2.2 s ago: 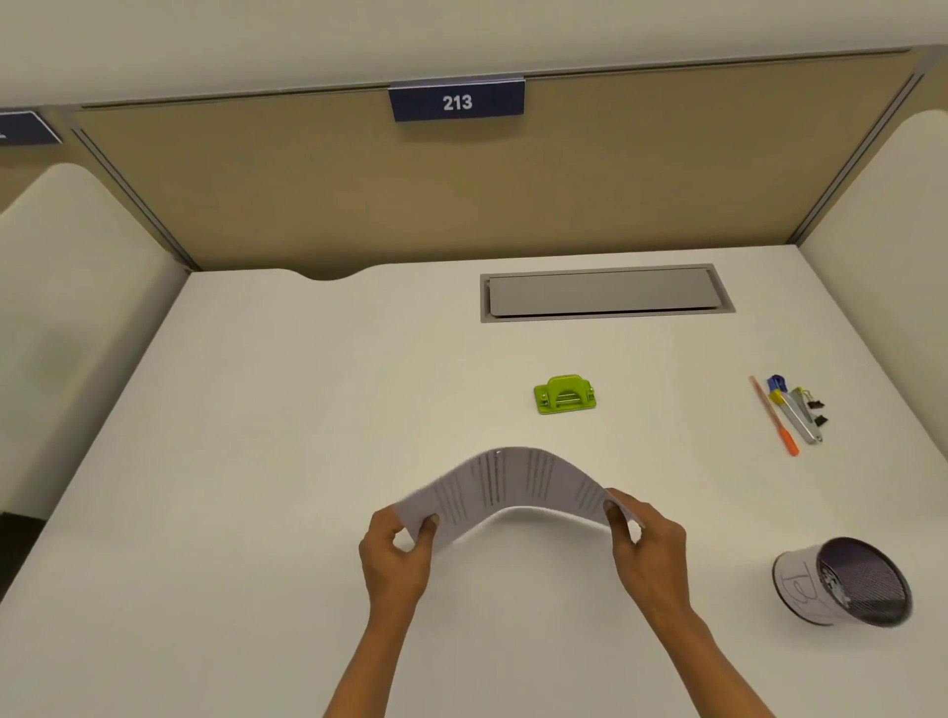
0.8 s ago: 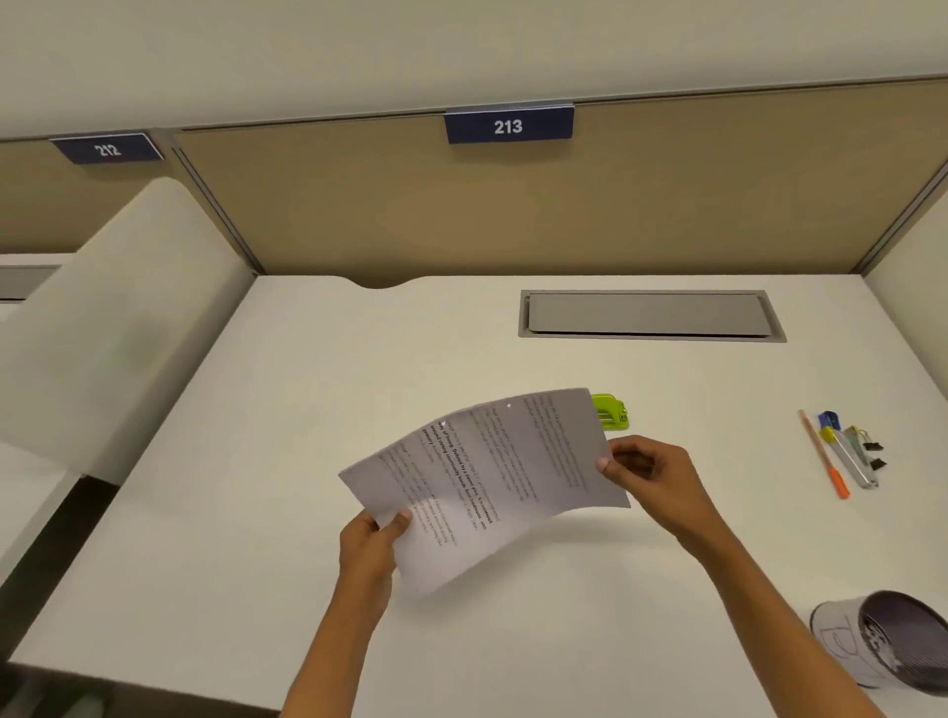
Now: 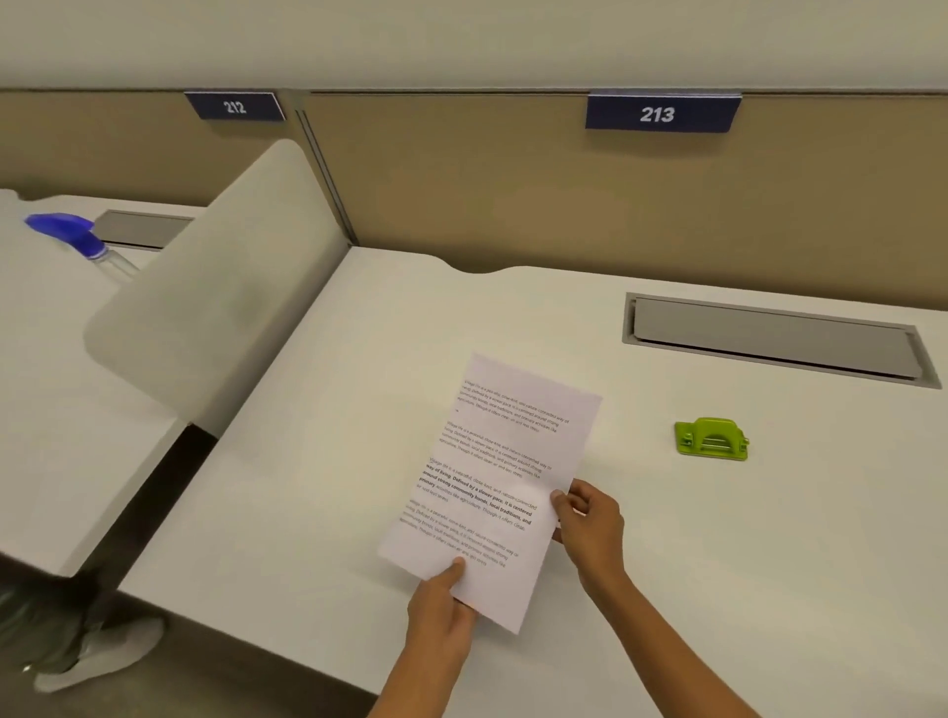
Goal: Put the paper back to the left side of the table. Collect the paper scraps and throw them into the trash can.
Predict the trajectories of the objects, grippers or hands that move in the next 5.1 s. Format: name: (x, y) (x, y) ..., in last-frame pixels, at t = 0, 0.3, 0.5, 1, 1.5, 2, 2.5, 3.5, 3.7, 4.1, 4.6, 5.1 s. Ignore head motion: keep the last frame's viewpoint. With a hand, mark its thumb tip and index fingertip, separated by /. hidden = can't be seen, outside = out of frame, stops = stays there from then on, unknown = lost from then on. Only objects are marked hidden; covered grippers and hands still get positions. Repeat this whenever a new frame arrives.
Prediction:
printed paper sheets: (495, 484) (456, 473) (434, 463) (426, 460) (423, 465) (423, 465) (421, 464) stops
left hand: (471, 569)/(459, 550) (370, 508)/(358, 487) (364, 483)/(363, 458) (361, 475)/(362, 454) (359, 481)/(360, 461) (360, 485)/(363, 465) (359, 483)/(360, 467) (500, 478)/(496, 453) (546, 480)/(529, 427) (608, 530)/(567, 467) (617, 512)/(590, 429) (608, 599)/(607, 498)
right hand: (557, 495)/(547, 495) (509, 475)/(505, 481) (487, 467)/(486, 478) (477, 454)/(471, 454) (473, 456)/(471, 452) (471, 457)/(469, 451) (466, 451)/(469, 454) (646, 476)/(632, 455) (637, 454)/(621, 426) (592, 502)/(599, 475) (642, 472)/(648, 435) (641, 552)/(616, 509)

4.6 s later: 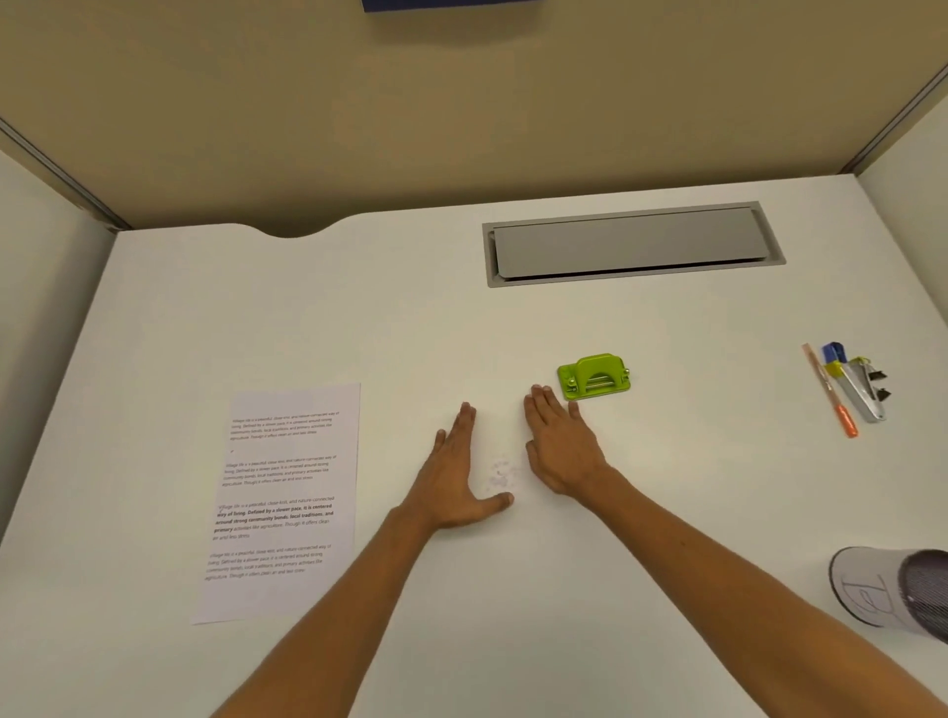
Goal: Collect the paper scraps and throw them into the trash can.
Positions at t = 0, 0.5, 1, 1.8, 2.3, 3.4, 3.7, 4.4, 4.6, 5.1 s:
small white paper scraps: (499, 477) (506, 491) (513, 506) (510, 520) hidden hidden hidden (463, 568) (460, 573) (451, 568)
left hand: (514, 494)/(468, 407) (521, 591)/(501, 482) (510, 523)/(484, 428) (396, 530)/(430, 498) (346, 543)/(429, 518) (365, 542)/(456, 525) (362, 533)/(467, 514) (384, 511)/(492, 499) (394, 508)/(512, 499) (401, 499)/(511, 495)
right hand: (533, 436)/(532, 392) (546, 525)/(514, 483) (547, 580)/(583, 512) (528, 562)/(583, 487) (481, 575)/(504, 499) (554, 564)/(527, 533) (574, 580)/(557, 574) (466, 577)/(454, 562) (466, 563)/(448, 552) (466, 575)/(447, 568)

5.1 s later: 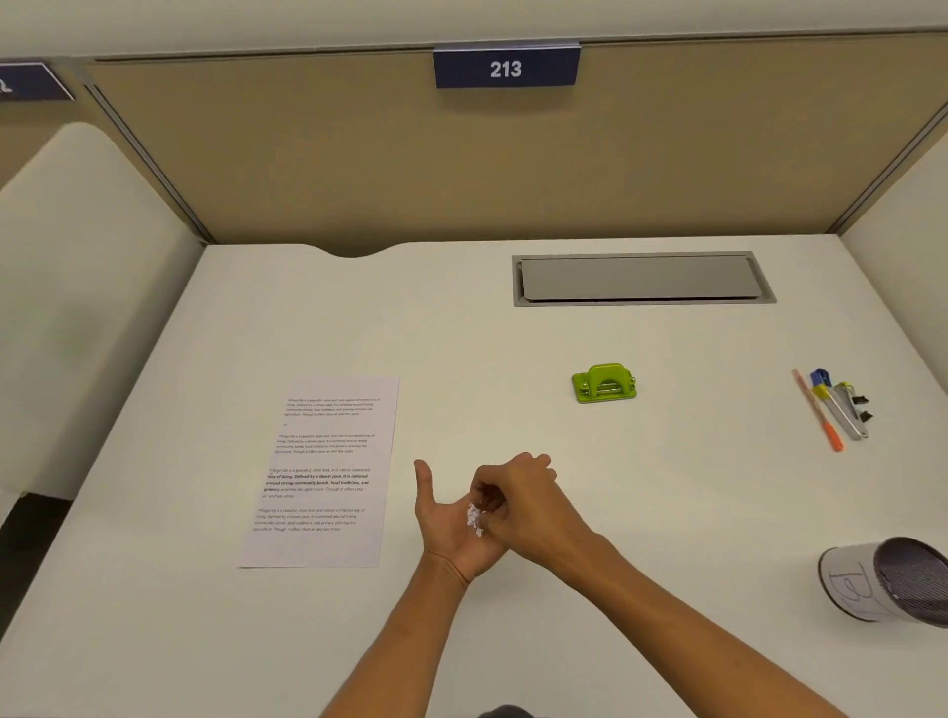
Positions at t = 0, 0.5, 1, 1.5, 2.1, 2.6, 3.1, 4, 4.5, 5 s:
small white paper scraps: (474, 518) (472, 514) (417, 507) (406, 522) (405, 516) (426, 517) (439, 526) (475, 514) (436, 505) (424, 509)
left hand: (439, 448)/(528, 465) (471, 466)/(521, 470) (373, 449)/(467, 452) (365, 462)/(458, 465) (368, 452)/(461, 462) (391, 454)/(484, 465) (401, 463)/(489, 474) (437, 443)/(534, 461) (394, 446)/(490, 450) (378, 449)/(475, 446)
right hand: (490, 513)/(474, 506) (509, 488)/(493, 474) (560, 502)/(563, 490) (511, 548)/(551, 498) (521, 533)/(535, 487) (552, 532)/(539, 527) (551, 523)/(543, 496) (530, 472)/(537, 468) (573, 545)/(575, 536) (574, 516)/(574, 505)

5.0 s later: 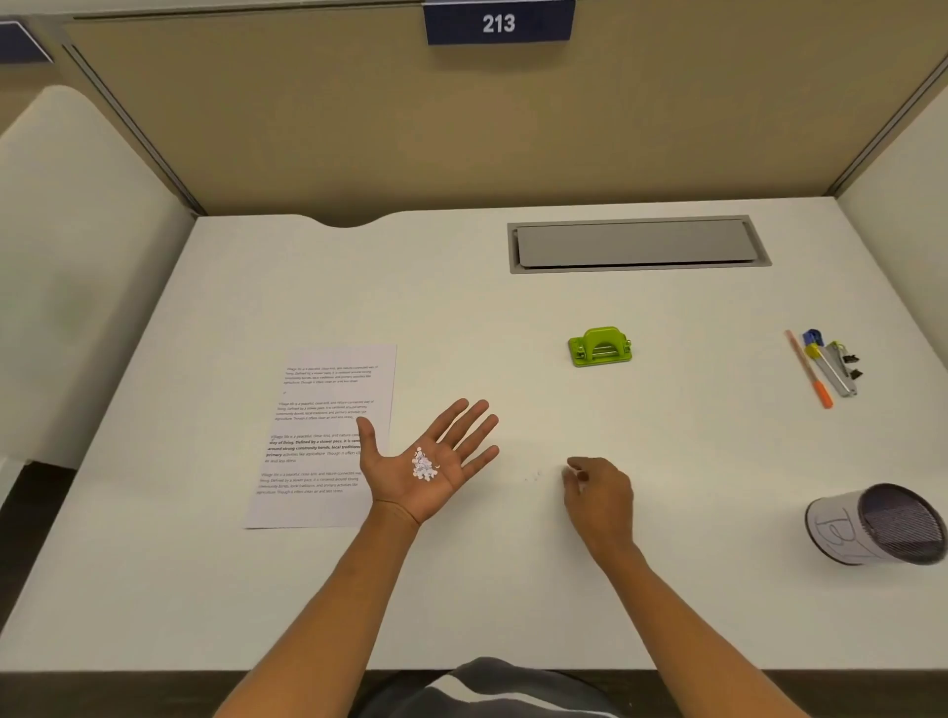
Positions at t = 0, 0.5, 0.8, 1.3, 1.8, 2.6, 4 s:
small white paper scraps: (424, 466) (443, 462) (447, 466) (468, 461) (483, 456) (437, 447) (476, 440)
left hand: (377, 408)/(473, 406) (402, 403)/(495, 407) (407, 404)/(500, 411) (435, 394)/(526, 414) (447, 383)/(553, 409) (395, 386)/(493, 399) (441, 376)/(531, 391)
right hand: (570, 473)/(570, 463) (534, 478)/(535, 482) (548, 502)/(546, 495) (534, 430)/(531, 448) (504, 447)/(505, 438) (586, 479)/(584, 469) (556, 389)/(549, 402)

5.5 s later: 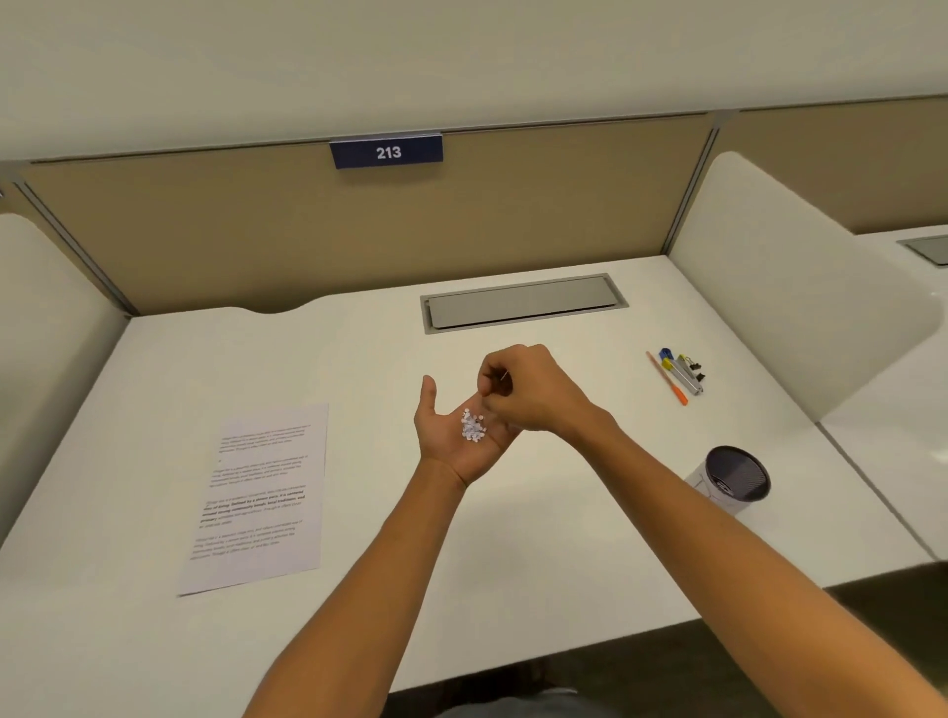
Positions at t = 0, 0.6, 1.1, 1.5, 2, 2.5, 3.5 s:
small white paper scraps: (471, 426) (562, 430) (718, 442) (746, 461) hidden hidden hidden
left hand: (441, 370)/(517, 376) (542, 369)/(615, 396) (705, 379)/(773, 418) (735, 397)/(768, 425) (775, 388)/(754, 410) (772, 392)/(749, 408) (733, 403)/(754, 426)
right hand: (493, 398)/(482, 396) (625, 329)/(607, 361) (819, 351)/(794, 376) (819, 379)/(793, 404) (757, 459)/(745, 432) (747, 488)/(740, 453) (778, 468)/(770, 458)

